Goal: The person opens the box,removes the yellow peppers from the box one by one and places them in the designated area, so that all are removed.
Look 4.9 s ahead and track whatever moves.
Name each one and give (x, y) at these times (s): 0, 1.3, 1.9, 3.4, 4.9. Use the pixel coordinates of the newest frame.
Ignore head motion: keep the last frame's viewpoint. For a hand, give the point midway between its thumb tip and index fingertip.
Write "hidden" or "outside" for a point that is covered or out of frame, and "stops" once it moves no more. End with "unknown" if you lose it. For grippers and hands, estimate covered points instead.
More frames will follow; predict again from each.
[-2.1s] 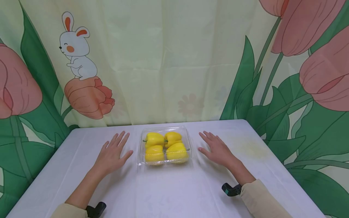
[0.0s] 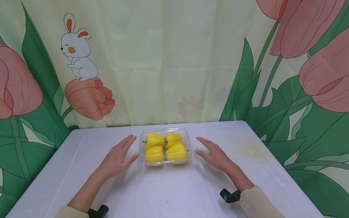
left hand: (139, 147) (144, 148) (146, 150) unknown
right hand: (197, 145) (194, 148) (193, 150) (191, 154) (190, 157)

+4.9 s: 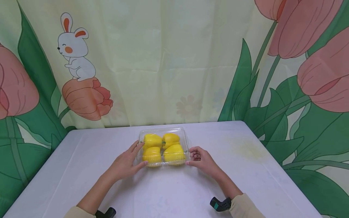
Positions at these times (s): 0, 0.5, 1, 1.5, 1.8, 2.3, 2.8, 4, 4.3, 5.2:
right hand: (189, 157) (189, 158) (190, 158) (190, 158) (190, 159) (190, 162) (191, 162) (193, 151) (192, 149) (185, 147)

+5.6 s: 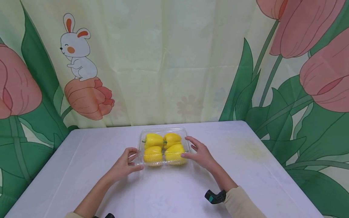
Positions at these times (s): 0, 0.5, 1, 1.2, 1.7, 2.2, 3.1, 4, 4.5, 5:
clear plastic clamshell box: (164, 147) (164, 147) (163, 147) (163, 147) (164, 147) (164, 147) (163, 144) (163, 140) stops
left hand: (142, 158) (143, 159) (143, 162) (142, 162) (142, 165) (142, 166) (143, 160) (143, 151) stops
right hand: (184, 146) (185, 146) (185, 146) (184, 146) (185, 146) (185, 146) (191, 142) (186, 146) (184, 146) (183, 148)

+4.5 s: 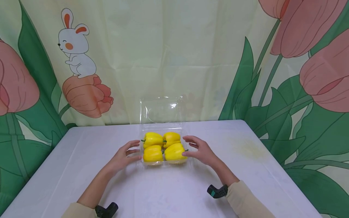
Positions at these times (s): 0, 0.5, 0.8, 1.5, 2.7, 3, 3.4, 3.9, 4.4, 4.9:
right hand: (184, 145) (183, 147) (181, 147) (179, 150) (178, 151) (178, 151) (178, 151) (178, 150) (179, 149) (181, 147)

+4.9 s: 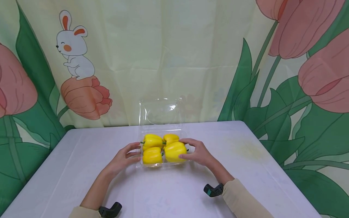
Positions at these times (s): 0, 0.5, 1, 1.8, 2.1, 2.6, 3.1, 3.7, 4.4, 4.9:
yellow bell pepper: (176, 152) (177, 150) (177, 149) (179, 148) (180, 147) (183, 146) (186, 145) (188, 144) (191, 145) (193, 145)
right hand: (180, 148) (182, 146) (182, 146) (184, 144) (185, 144) (188, 143) (191, 142) (194, 141) (196, 141) (199, 141)

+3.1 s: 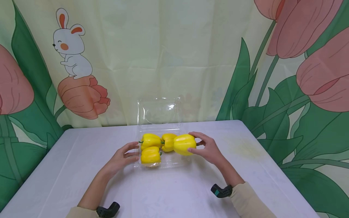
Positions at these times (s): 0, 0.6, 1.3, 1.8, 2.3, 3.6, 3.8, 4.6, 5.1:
yellow bell pepper: (185, 145) (187, 144) (189, 144) (192, 144) (194, 144) (199, 145) (200, 146) (200, 151) (199, 153)
right hand: (190, 141) (192, 141) (194, 140) (197, 140) (200, 141) (205, 142) (205, 142) (204, 148) (204, 150)

